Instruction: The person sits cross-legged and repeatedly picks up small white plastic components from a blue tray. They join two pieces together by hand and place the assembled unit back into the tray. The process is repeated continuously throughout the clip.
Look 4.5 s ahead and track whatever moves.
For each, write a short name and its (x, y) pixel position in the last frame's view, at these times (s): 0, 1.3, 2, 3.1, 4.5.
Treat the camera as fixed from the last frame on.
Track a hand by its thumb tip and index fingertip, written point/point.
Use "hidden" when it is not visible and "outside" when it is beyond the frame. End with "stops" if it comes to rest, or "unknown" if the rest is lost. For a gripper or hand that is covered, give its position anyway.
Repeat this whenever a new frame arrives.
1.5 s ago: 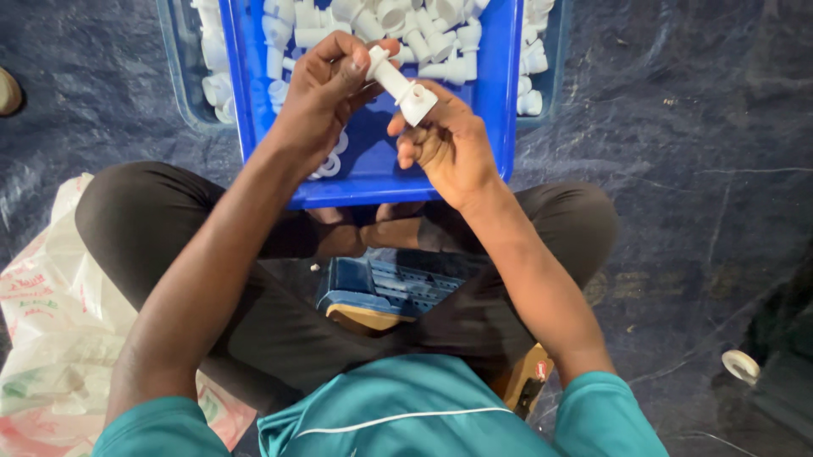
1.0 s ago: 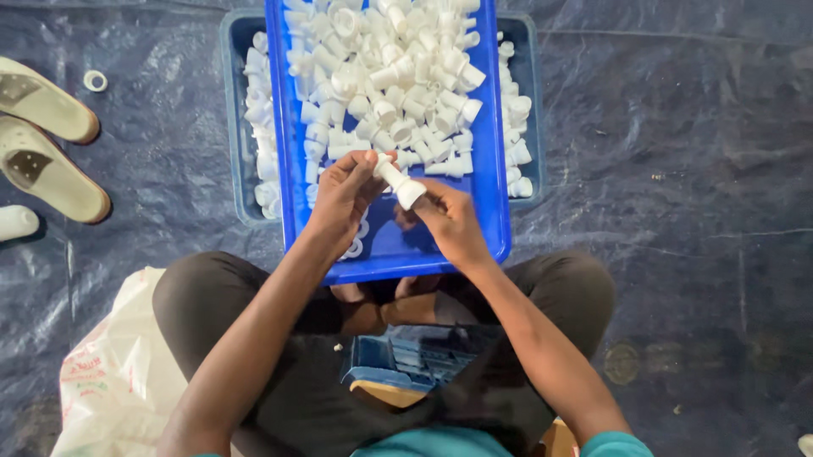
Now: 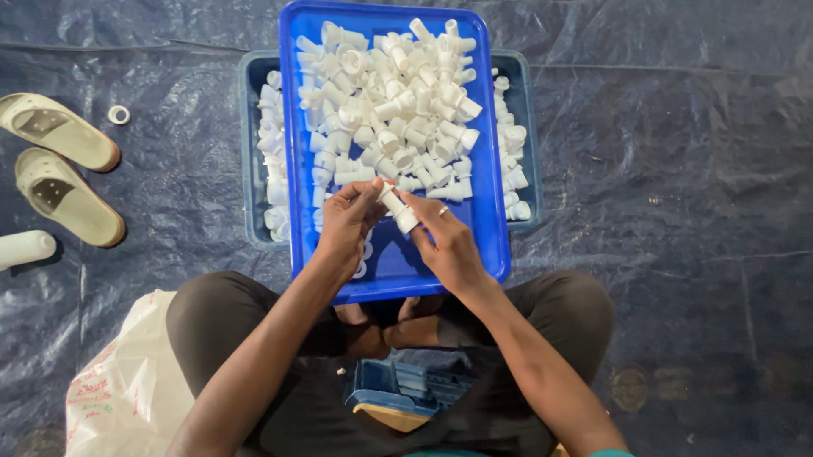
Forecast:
left hand: (375, 183)/(383, 189) (379, 186)/(390, 198) (378, 191)/(392, 205) (374, 193)/(380, 204) (384, 192)/(397, 201)
right hand: (413, 225)/(408, 197) (419, 216)/(405, 209) (422, 206)/(401, 215) (413, 219)/(405, 207) (406, 233)/(409, 217)

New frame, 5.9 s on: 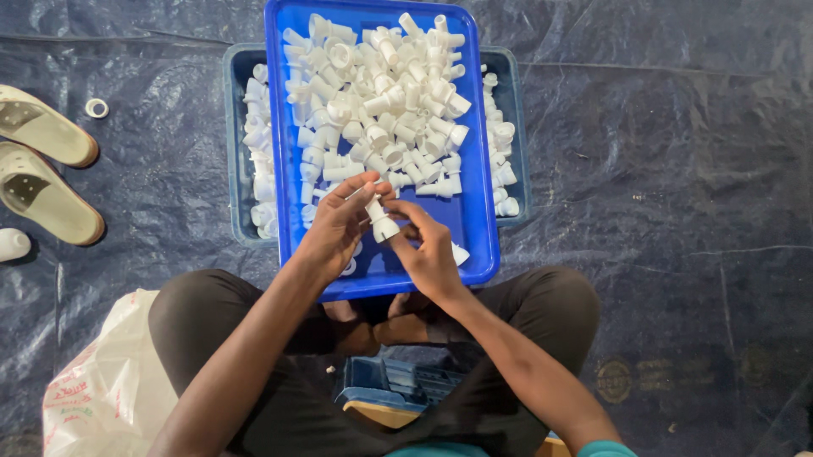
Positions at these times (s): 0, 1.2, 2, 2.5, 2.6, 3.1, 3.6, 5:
white plastic tap body: (380, 218) (383, 234) (424, 228) (573, 135) (563, 142) hidden hidden hidden
white plastic tap body: (459, 254) (459, 254) (459, 254) (459, 254) (459, 254) (459, 254) hidden (405, 228)
left hand: (366, 189)/(376, 176) (376, 204)/(385, 201) (443, 242)/(451, 213) (407, 194)/(401, 176) (406, 200)/(401, 182) (373, 238)/(376, 226) (377, 240)/(373, 228) (394, 207)/(404, 188)
right hand: (388, 229)/(387, 206) (394, 240)/(390, 228) (439, 228)/(432, 208) (578, 142)/(574, 136) (579, 142)/(575, 139) (481, 183)/(484, 180) (440, 241)/(434, 225) (409, 209)/(407, 205)

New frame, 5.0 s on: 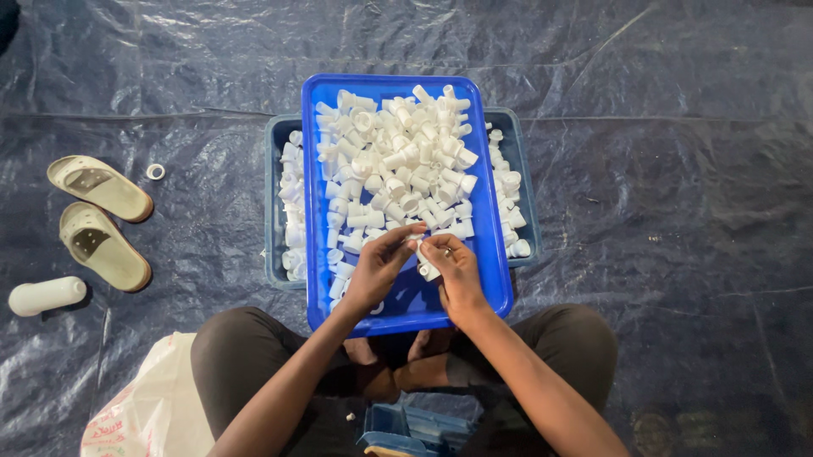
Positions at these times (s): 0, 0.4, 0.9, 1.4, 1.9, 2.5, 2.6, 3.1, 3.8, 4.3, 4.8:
left hand: (414, 244)/(422, 227) (414, 245)/(419, 224) (407, 243)/(415, 230) (387, 235)/(397, 237) (407, 236)/(413, 231) (403, 236)/(409, 237) (405, 237)/(409, 239) (406, 238)/(411, 242) (406, 240)/(407, 231) (395, 235)/(400, 236) (397, 231)/(402, 235)
right hand: (427, 246)/(425, 243) (420, 247)/(426, 228) (415, 249)/(422, 216) (407, 256)/(416, 229) (413, 252)/(421, 225) (415, 249)/(421, 224) (416, 250)/(421, 224) (413, 254)/(418, 227) (409, 255)/(419, 217) (420, 247)/(426, 212) (410, 259)/(423, 215)

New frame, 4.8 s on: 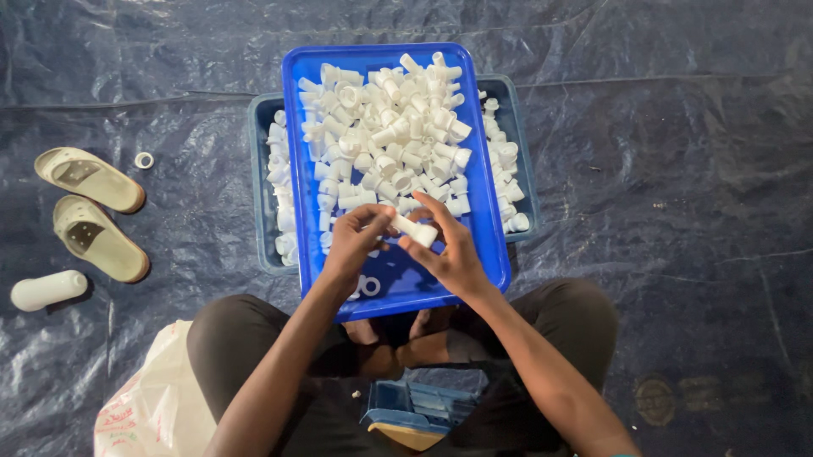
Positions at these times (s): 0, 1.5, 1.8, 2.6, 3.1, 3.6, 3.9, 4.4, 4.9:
white plastic tap body: (415, 231) (399, 219) (403, 224) (419, 231) (400, 222) (395, 220) (423, 241) (407, 227) (396, 221)
left hand: (389, 214)/(394, 219) (371, 205)/(373, 203) (377, 211)/(380, 204) (384, 218)/(388, 211) (374, 211)/(377, 206) (370, 209)/(376, 204) (401, 231)/(405, 215) (388, 216)/(400, 216) (371, 207)/(387, 201)
right hand: (402, 242)/(414, 197) (403, 245)/(413, 209) (418, 228)/(412, 226) (433, 217)/(421, 241) (406, 238)/(413, 211) (421, 222)/(412, 228) (426, 224)/(415, 241) (417, 226)/(415, 220) (416, 227)/(406, 216)

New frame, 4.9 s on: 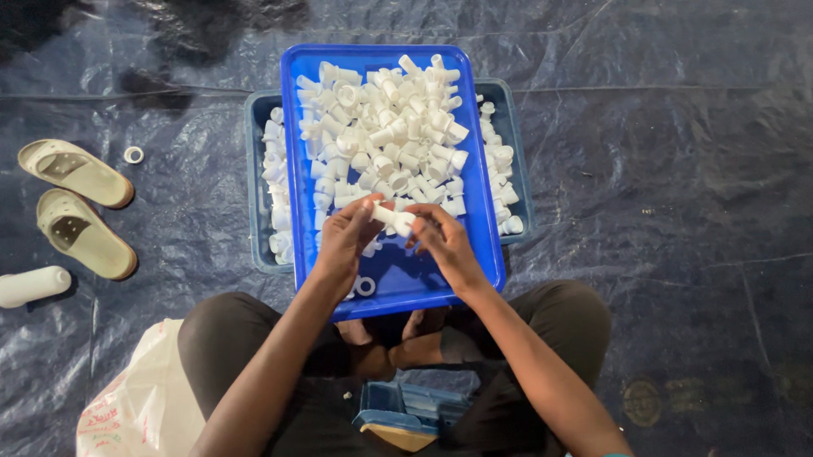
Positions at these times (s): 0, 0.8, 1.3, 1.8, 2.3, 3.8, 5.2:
white plastic tap body: (395, 220) (397, 219) (387, 216) (393, 222) (431, 212) hidden hidden
white plastic tap body: (450, 208) (450, 208) (450, 208) (450, 208) hidden (433, 220) (405, 260)
left hand: (370, 205)/(386, 199) (373, 206)/(386, 199) (362, 202)/(376, 197) (371, 208)/(384, 202) (387, 215)/(393, 205) (375, 274)/(378, 264) (399, 283)/(401, 282)
right hand: (416, 226)/(406, 214) (411, 230)/(413, 221) (402, 239)/(406, 214) (406, 240)/(408, 221) (449, 203)/(423, 223) (430, 223)/(441, 214) (409, 256)/(418, 253)

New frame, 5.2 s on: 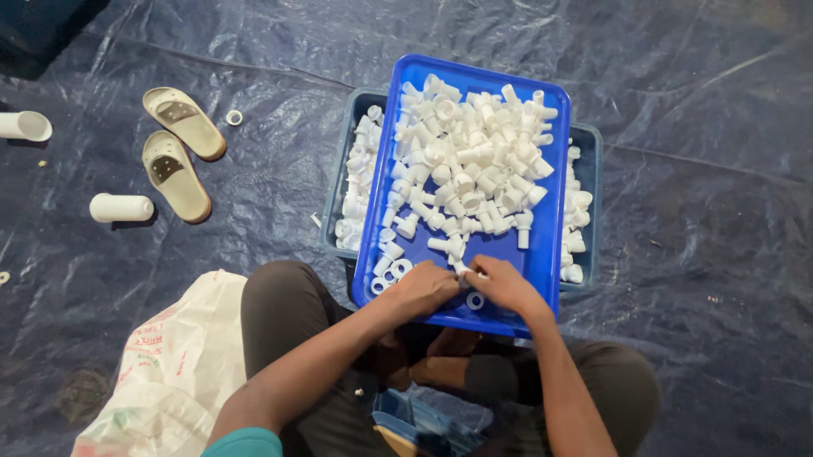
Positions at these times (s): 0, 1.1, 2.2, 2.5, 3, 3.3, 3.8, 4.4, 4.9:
white plastic tap body: (466, 273) (475, 273) (475, 257) (476, 255) (463, 251) (484, 258) (499, 260) (497, 257) (489, 245)
left hand: (445, 294)/(447, 294) (453, 300)/(454, 289) (463, 235)/(462, 239) (465, 232)/(458, 249) (465, 230)/(444, 259) (469, 241)/(470, 240) (479, 241)/(480, 236) (483, 247)/(492, 233) (481, 226)/(490, 217)
right hand: (465, 271)/(472, 271) (471, 271)/(472, 271) (465, 259)/(471, 243) (463, 260)/(474, 243) (462, 263)/(472, 248) (470, 256)/(479, 243) (486, 253)/(486, 248) (486, 247)/(493, 243) (483, 238)/(489, 235)

